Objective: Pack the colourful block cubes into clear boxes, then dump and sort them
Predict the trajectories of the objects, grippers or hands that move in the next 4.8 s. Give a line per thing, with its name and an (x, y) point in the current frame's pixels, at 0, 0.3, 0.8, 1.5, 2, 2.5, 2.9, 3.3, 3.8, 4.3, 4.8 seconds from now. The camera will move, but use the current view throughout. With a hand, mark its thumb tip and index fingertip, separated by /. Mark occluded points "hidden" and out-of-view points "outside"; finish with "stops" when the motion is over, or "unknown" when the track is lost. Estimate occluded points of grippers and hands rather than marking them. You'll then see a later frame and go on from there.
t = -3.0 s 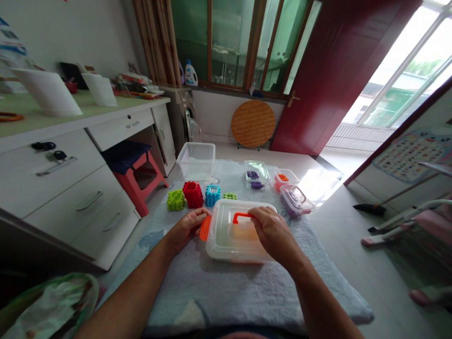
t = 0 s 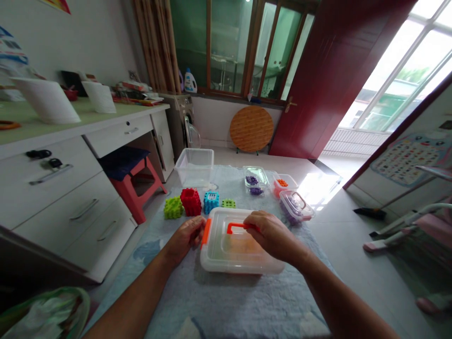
clear lidded box with orange handle: (241, 243) (250, 227) (244, 170) (233, 165) (228, 173) stops
large clear open plastic box: (195, 167) (195, 167) (195, 167) (195, 167) (195, 167) (195, 167) (195, 167) (195, 167) (193, 166) (192, 136) (276, 185)
left hand: (205, 220)/(204, 229) (204, 217)/(205, 226) (207, 221)/(205, 226) (206, 221)/(206, 225) (206, 220)/(205, 225) (206, 221)/(206, 225) (206, 221)/(206, 225) stops
right hand: (249, 227)/(244, 233) (258, 204)/(254, 209) (249, 160)/(250, 159) (236, 152)/(237, 148) (228, 155)/(230, 157) (228, 158)/(230, 160) (229, 161)/(225, 159) (213, 167)/(211, 166) (209, 166)/(210, 166) (209, 152)/(208, 152) (277, 220)/(272, 218)

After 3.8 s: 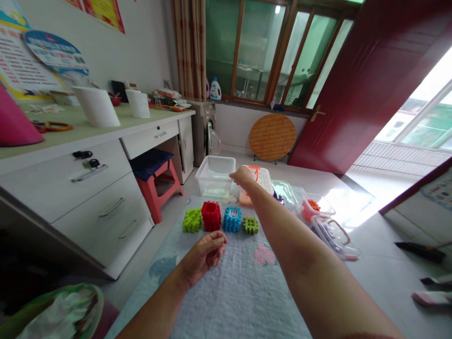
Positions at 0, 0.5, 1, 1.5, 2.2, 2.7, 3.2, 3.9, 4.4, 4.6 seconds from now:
large clear open plastic box: (216, 176) (220, 146) (334, 225) (272, 263) (281, 304) (301, 309) (298, 303) (295, 296) (295, 297) (287, 296)
left hand: (226, 240)/(224, 242) (226, 241)/(224, 244) (227, 245)/(225, 245) (226, 251)/(231, 237) (236, 257)/(240, 248) (248, 269)/(247, 252) (246, 247)/(244, 238) (251, 234)/(258, 225) (250, 235)/(255, 229) (251, 235)/(255, 229)
right hand: (232, 178)/(233, 177) (236, 164)/(235, 164) (336, 277)/(322, 267) outside outside (332, 303)/(329, 296) unknown

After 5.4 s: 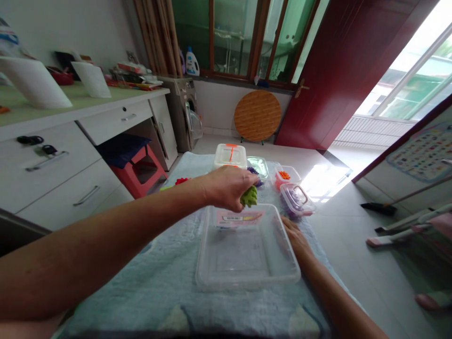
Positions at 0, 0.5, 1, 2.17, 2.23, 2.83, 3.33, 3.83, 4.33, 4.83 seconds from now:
small green waffle block stack: (249, 196) (250, 246) (263, 244) (256, 232) (255, 231) (255, 232) (250, 233) stops
left hand: (242, 206)/(250, 194) (242, 259)/(248, 244) (254, 257)/(260, 242) unknown

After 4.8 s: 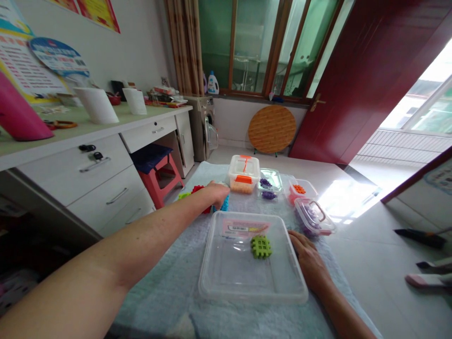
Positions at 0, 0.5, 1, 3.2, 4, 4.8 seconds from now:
blue block with white window: (224, 200) (224, 200) (223, 200) (244, 270) (265, 271) (265, 271)
left hand: (218, 210)/(227, 201) (217, 209)/(224, 200) (217, 208)/(223, 199) (251, 271)/(251, 263) (262, 285)/(273, 271) (257, 276)/(258, 267)

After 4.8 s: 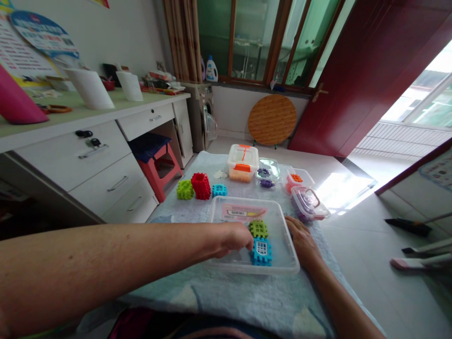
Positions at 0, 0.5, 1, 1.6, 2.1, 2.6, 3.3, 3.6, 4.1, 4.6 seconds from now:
plain blue waffle block stack: (219, 191) (219, 191) (224, 193) (226, 194) (235, 199) (249, 208) (246, 230) (244, 239) (238, 231) (241, 229)

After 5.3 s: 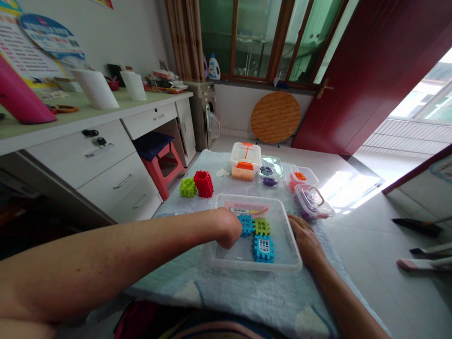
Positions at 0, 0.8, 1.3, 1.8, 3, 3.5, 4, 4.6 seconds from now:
red waffle block stack: (203, 180) (204, 181) (205, 181) (205, 180) (240, 251) (243, 251) (237, 252) (244, 253)
left hand: (222, 243)/(226, 244) (219, 190)/(228, 183) (200, 192)/(211, 168) (200, 189)/(209, 176) (234, 262)/(236, 251) (229, 260)/(240, 252) (245, 249)/(250, 246) (248, 255)/(253, 249)

